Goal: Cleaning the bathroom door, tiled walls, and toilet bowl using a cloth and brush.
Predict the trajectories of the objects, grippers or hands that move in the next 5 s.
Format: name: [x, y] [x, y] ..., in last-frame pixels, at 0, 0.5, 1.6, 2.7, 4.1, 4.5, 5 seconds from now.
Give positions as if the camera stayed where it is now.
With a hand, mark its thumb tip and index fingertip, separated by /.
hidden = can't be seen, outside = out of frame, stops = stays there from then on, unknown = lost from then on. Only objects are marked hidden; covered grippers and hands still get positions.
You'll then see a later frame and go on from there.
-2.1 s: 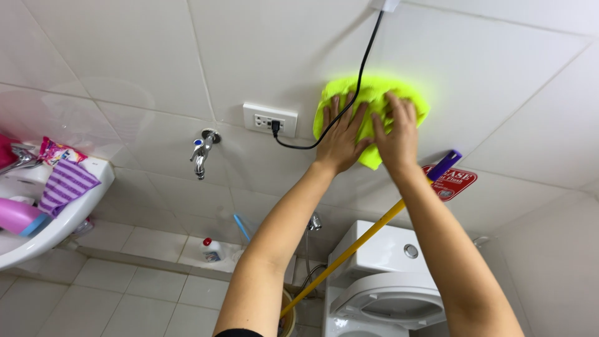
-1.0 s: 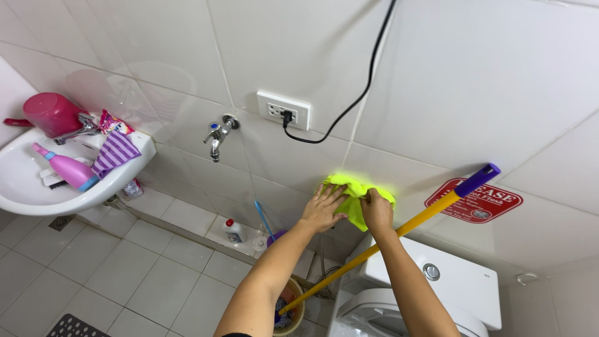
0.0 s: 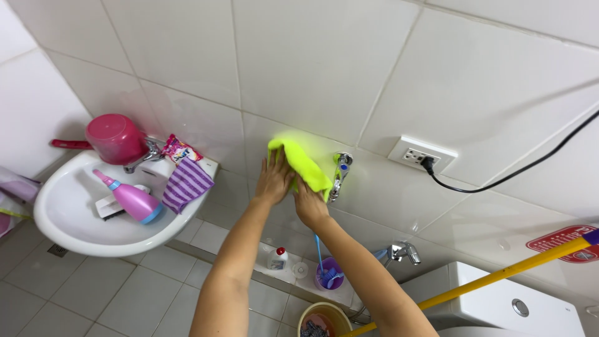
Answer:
neon yellow-green cloth: [299, 166] [388, 96] outside [226, 88] [265, 202] [187, 189] [166, 210]
left hand: [295, 171]/[292, 153] [381, 113]/[375, 78] [471, 2]/outside [222, 107]/[216, 77] [255, 210]/[255, 200] [180, 196]/[180, 181] [223, 226]/[226, 214]
right hand: [294, 197]/[296, 174] [373, 99]/[405, 61] outside [212, 104]/[231, 68] [268, 216]/[273, 195] [194, 204]/[200, 186] [237, 246]/[238, 240]

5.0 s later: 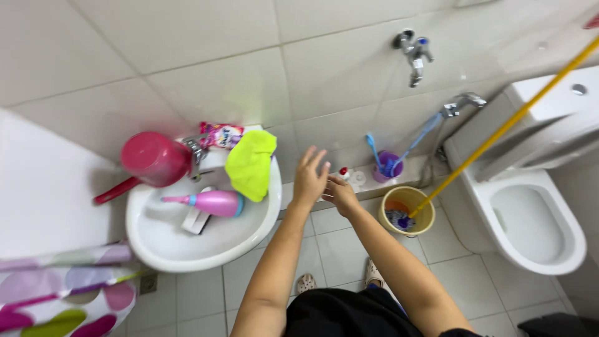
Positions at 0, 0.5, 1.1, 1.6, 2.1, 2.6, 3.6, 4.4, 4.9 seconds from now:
round toilet brush with white bristles and blue handle: [375, 153] [375, 153] [375, 153] [376, 171] [406, 193] [424, 197] [407, 218] [420, 218] [415, 191]
light blue angled scrub brush: [414, 142] [414, 142] [414, 142] [417, 154] [435, 176] [467, 213] [423, 221] [446, 227] [457, 216]
left hand: [327, 163]/[323, 150] [398, 184]/[398, 180] [384, 161]/[375, 162] [361, 168]/[363, 169] [399, 202]/[399, 197] [411, 219]/[410, 221] [405, 235]/[401, 234] [415, 248]/[409, 237] [417, 212]/[411, 203]
right hand: [325, 182]/[321, 176] [426, 202]/[422, 198] [439, 154]/[445, 152] [422, 142]/[423, 141] [438, 182]/[432, 182] [476, 248]/[468, 242] [423, 238]/[419, 239] [445, 254]/[442, 249] [456, 246]/[450, 240]

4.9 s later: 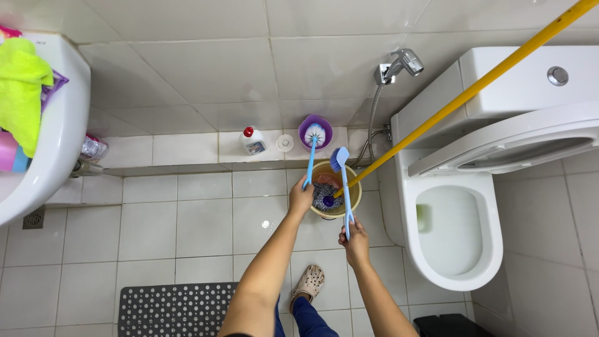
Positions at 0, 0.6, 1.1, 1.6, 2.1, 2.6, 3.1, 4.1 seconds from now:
round toilet brush with white bristles and blue handle: [312, 159] [328, 140] stops
light blue angled scrub brush: [345, 190] [339, 175] [256, 174] [200, 156] [189, 141] [220, 137] [219, 137] [174, 143]
white toilet cleaner bottle: [253, 142] [253, 142] [253, 142] [253, 142] [205, 108] [201, 115] [207, 122] [176, 134]
red bottle cap: [248, 132] [248, 132] [248, 132] [248, 132] [197, 89] [193, 106] [194, 116] [157, 129]
left hand: [313, 185]/[309, 174] [316, 166]/[300, 159] [265, 196]/[268, 194] [203, 179]/[200, 171] [194, 167]/[193, 162] [215, 164]/[212, 156] [219, 167]/[219, 162] [179, 157]/[175, 153]
right hand: [351, 222]/[349, 214] [341, 216]/[340, 205] [270, 213]/[268, 202] [249, 130]/[251, 105] [230, 100]/[253, 93] [235, 120]/[246, 112] [238, 130]/[248, 117] [211, 144]/[215, 128]

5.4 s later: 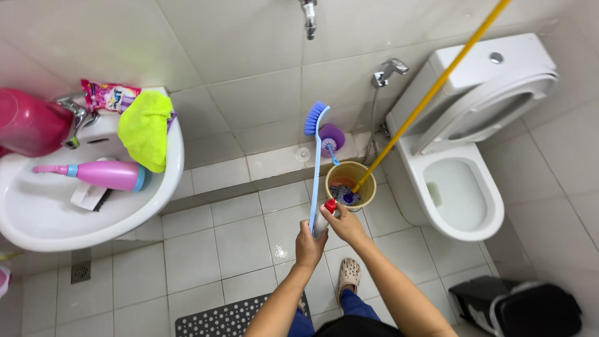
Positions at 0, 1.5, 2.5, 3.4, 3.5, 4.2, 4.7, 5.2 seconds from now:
light blue angled scrub brush: [317, 168] [264, 168] [105, 109] [98, 83] [99, 83] [216, 134] [356, 135] [425, 160]
white toilet cleaner bottle: [321, 222] [270, 240] [183, 204] [174, 163] [174, 163] [270, 202] [384, 204] [465, 208]
red bottle cap: [330, 206] [276, 224] [152, 147] [142, 71] [137, 84] [137, 84] [137, 84] hidden
left hand: [327, 229]/[312, 223] [276, 250]/[256, 244] [179, 194]/[146, 194] [169, 156]/[140, 161] [170, 157]/[141, 162] [270, 207]/[246, 206] [371, 208]/[360, 209] [411, 190]/[404, 191]
right hand: [322, 210]/[331, 205] [275, 223]/[273, 196] [160, 140]/[151, 132] [149, 72]/[146, 54] [158, 77]/[155, 66] [265, 233]/[285, 190] [366, 226]/[399, 202] [458, 214]/[477, 202]

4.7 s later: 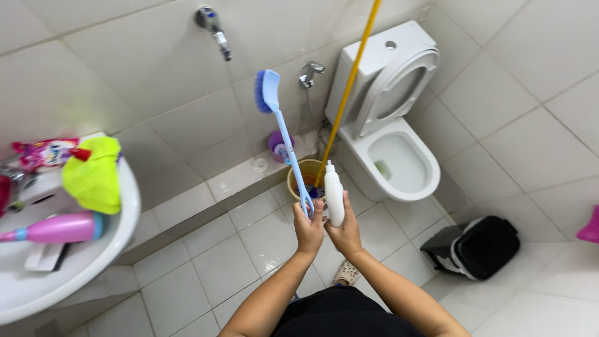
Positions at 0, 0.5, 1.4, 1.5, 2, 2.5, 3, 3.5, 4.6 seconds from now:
light blue angled scrub brush: [288, 145] [362, 149] [364, 145] [364, 146] [360, 148] [361, 147] [362, 146] [363, 145] [380, 133]
white toilet cleaner bottle: [334, 197] [405, 180] [411, 150] [409, 149] [409, 141] [415, 134] [417, 131] [418, 129] [434, 152]
left hand: [319, 203]/[312, 206] [358, 178]/[353, 181] [357, 164]/[356, 166] [356, 167]/[356, 168] [352, 169]/[353, 168] [354, 168]/[355, 168] [355, 167]/[355, 167] [367, 170]/[358, 163] [366, 154]/[370, 144]
right hand: [325, 220]/[347, 191] [401, 186]/[413, 172] [406, 153]/[416, 142] [406, 154]/[414, 141] [408, 149]/[415, 131] [413, 138]/[413, 119] [416, 133]/[412, 116] [415, 138]/[424, 120] [430, 154]/[442, 148]

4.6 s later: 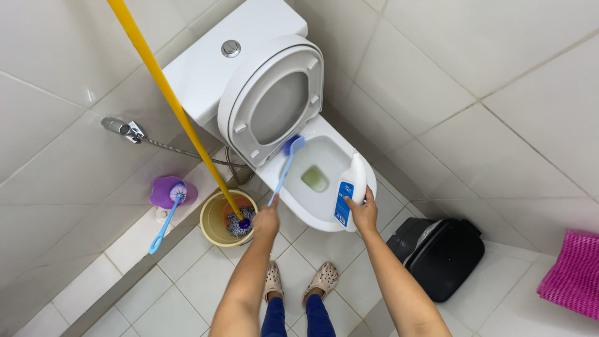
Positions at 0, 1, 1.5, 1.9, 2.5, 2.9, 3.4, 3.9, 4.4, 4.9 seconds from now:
light blue angled scrub brush: [284, 172] [326, 161] [320, 158] [312, 162] [333, 178] [340, 179] [357, 213] [344, 242] [291, 251] [265, 222]
white toilet cleaner bottle: [351, 192] [366, 191] [380, 195] [387, 193] [394, 190] [398, 207] [400, 249] [401, 267] [351, 262] [323, 243]
left hand: [270, 211]/[275, 192] [313, 189]/[314, 174] [309, 189]/[310, 176] [304, 194]/[301, 180] [318, 204]/[318, 190] [323, 201]/[322, 187] [338, 241]/[342, 226] [335, 275]/[333, 257] [285, 290]/[282, 273] [253, 256]/[250, 239]
right hand: [345, 198]/[362, 182] [361, 195]/[379, 188] [374, 201]/[391, 186] [381, 197]/[390, 178] [387, 193]/[393, 175] [393, 215]/[408, 199] [396, 255]/[417, 247] [395, 277]/[417, 267] [347, 272]/[365, 259] [324, 258]/[335, 239]

